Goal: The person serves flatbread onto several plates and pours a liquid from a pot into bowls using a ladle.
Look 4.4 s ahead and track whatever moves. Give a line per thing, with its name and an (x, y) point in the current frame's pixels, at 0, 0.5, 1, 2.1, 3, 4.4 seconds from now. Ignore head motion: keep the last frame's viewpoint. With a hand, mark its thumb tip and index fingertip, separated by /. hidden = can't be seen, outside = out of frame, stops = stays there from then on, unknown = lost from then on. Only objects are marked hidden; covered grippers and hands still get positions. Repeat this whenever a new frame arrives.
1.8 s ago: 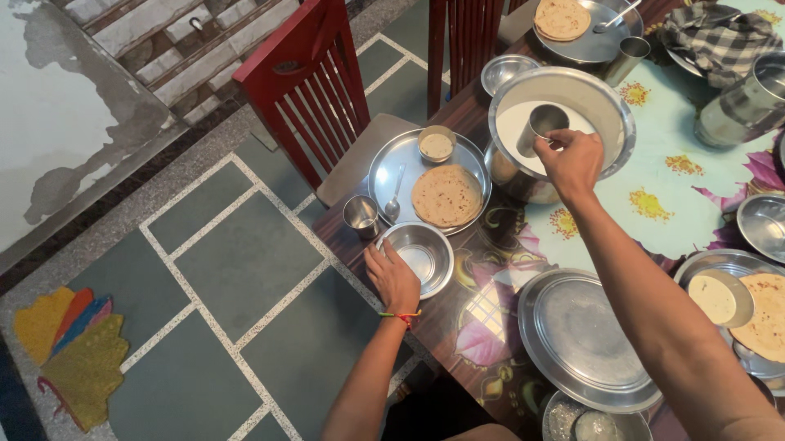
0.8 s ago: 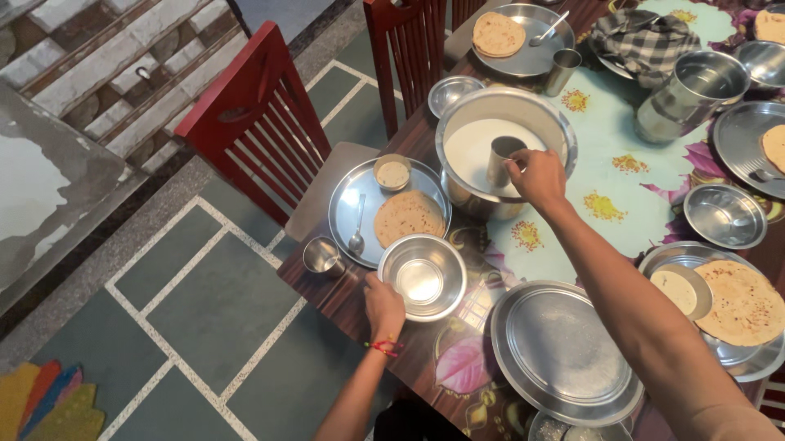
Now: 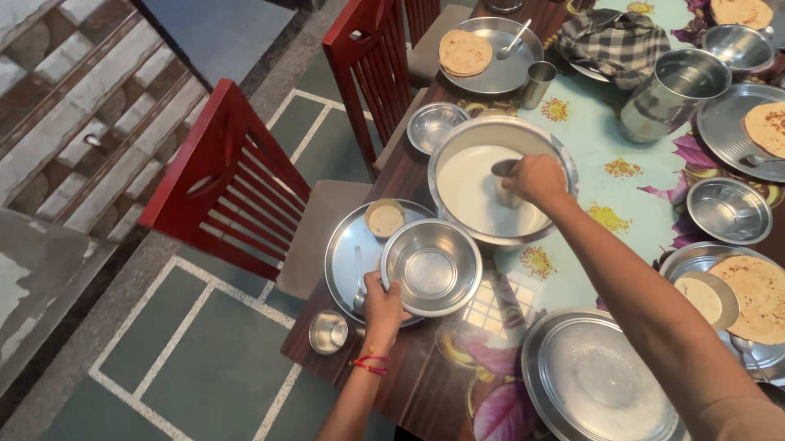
small steel tumbler used as a ladle: (507, 180) (492, 195) (495, 209) (494, 166) (490, 153) (487, 150)
wide-rimmed steel bowl: (430, 267) (429, 244) (414, 224) (425, 208) (449, 203) (443, 203)
left hand: (397, 283)/(386, 275) (391, 254)/(386, 246) (377, 230)/(370, 224) (389, 218)/(382, 210) (415, 215)/(405, 206) (410, 215)/(400, 208)
right hand: (509, 188)/(516, 183) (494, 185)/(502, 180) (484, 197)/(490, 191) (506, 180)/(510, 166) (508, 184)/(520, 164) (505, 172)/(509, 158)

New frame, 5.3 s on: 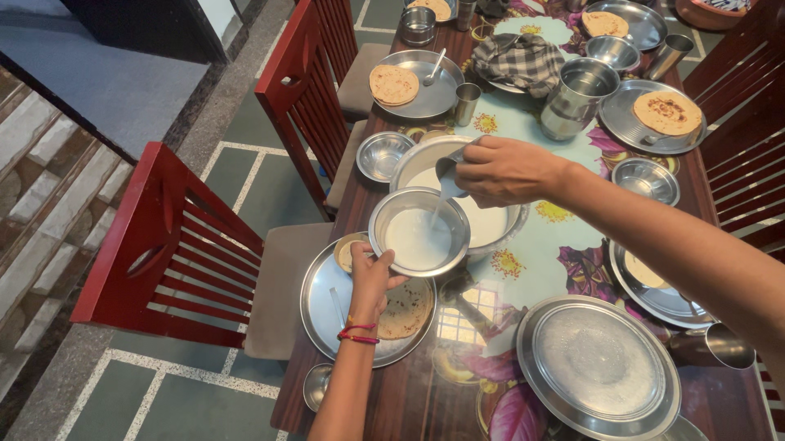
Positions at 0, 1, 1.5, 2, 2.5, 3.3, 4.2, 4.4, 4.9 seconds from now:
small steel tumbler used as a ladle: (453, 175) (460, 173) (466, 175) (462, 194) (454, 200) (446, 202) (452, 186) (445, 194) (442, 187)
right hand: (474, 195)/(467, 181) (471, 199)/(477, 181) (478, 195)/(480, 183) (476, 213)/(474, 198) (459, 217)/(460, 212) (459, 221)/(458, 213) (468, 207)/(471, 189) (463, 217)/(467, 198) (462, 215)/(465, 195)

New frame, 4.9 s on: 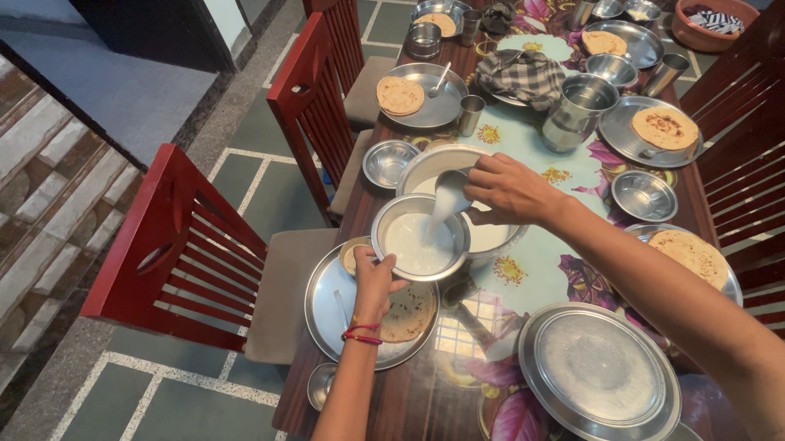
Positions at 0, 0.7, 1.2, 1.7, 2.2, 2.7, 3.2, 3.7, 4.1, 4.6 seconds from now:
small steel tumbler used as a ladle: (454, 190) (455, 175) (458, 168) (453, 183) (463, 191) (463, 209) (460, 219) (458, 229) stops
wide-rimmed steel bowl: (421, 238) (419, 236) (420, 235) (420, 236) (420, 236) (421, 237) (421, 241) (431, 276) (441, 331) (439, 375)
left hand: (394, 256)/(380, 250) (392, 255)/(379, 250) (392, 255)/(378, 250) (392, 256)/(379, 250) (393, 255)/(380, 250) (393, 257)/(380, 250) (393, 260)/(380, 255) (398, 294)/(385, 288) (403, 352)/(394, 346) (405, 400)/(398, 394)
right hand: (472, 218)/(475, 198) (472, 209)/(471, 190) (471, 202)/(465, 188) (462, 210)/(472, 194) (468, 211)/(474, 200) (465, 221)/(456, 212) (452, 217)/(447, 216) (466, 248)/(458, 245) (476, 301)/(468, 296) (470, 344)/(462, 337)

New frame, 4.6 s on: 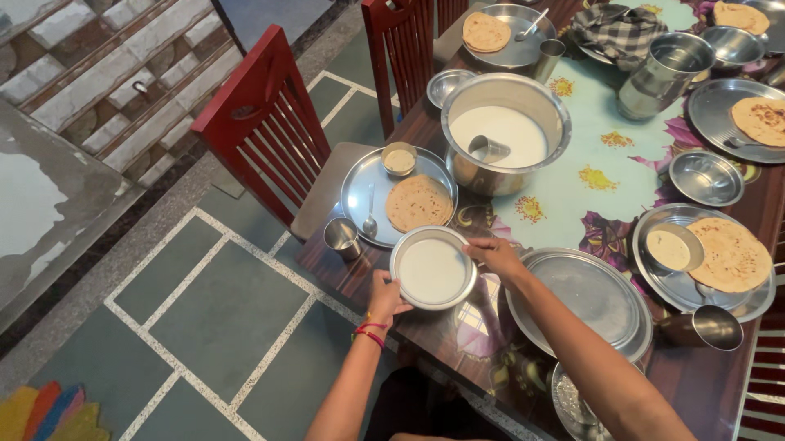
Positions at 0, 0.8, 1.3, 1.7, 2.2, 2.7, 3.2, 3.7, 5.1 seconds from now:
wide-rimmed steel bowl: (433, 268) (427, 279) stops
shiny steel bowl: (705, 179) (705, 179) (705, 179) (705, 179) (705, 179) (705, 179) (697, 184) (688, 192) (506, 243)
left hand: (398, 280)/(395, 275) (392, 288)/(390, 282) (433, 278)/(406, 244) (485, 271)/(458, 231) (610, 303)/(601, 258) (658, 291)/(665, 247) (654, 264)/(695, 230) (637, 254)/(672, 222) (473, 261)/(469, 255)
right hand: (466, 248)/(463, 245) (460, 267)/(457, 264) (464, 260)/(471, 239) (499, 272)/(502, 249) (603, 290)/(602, 269) (666, 268)/(664, 251) (695, 205)/(704, 206) (697, 213)/(696, 211) (544, 253)/(536, 254)

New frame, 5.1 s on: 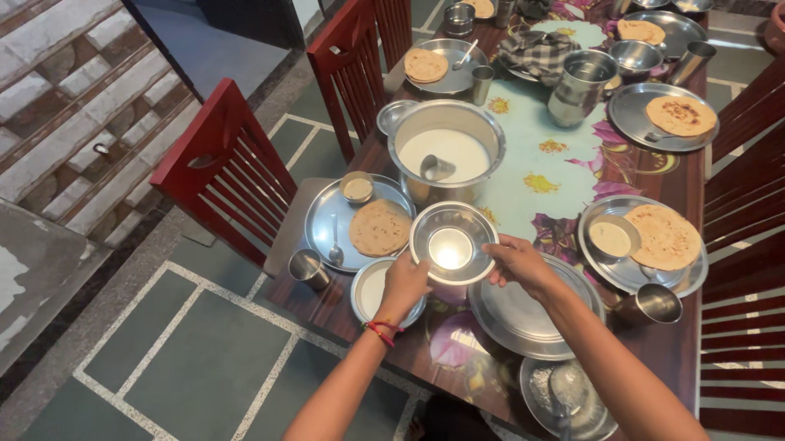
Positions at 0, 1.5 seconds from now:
shiny steel bowl: (454, 244) (379, 148)
left hand: (426, 264)/(423, 259) (359, 165)/(367, 164)
right hand: (485, 247)/(480, 249) (435, 163)/(432, 161)

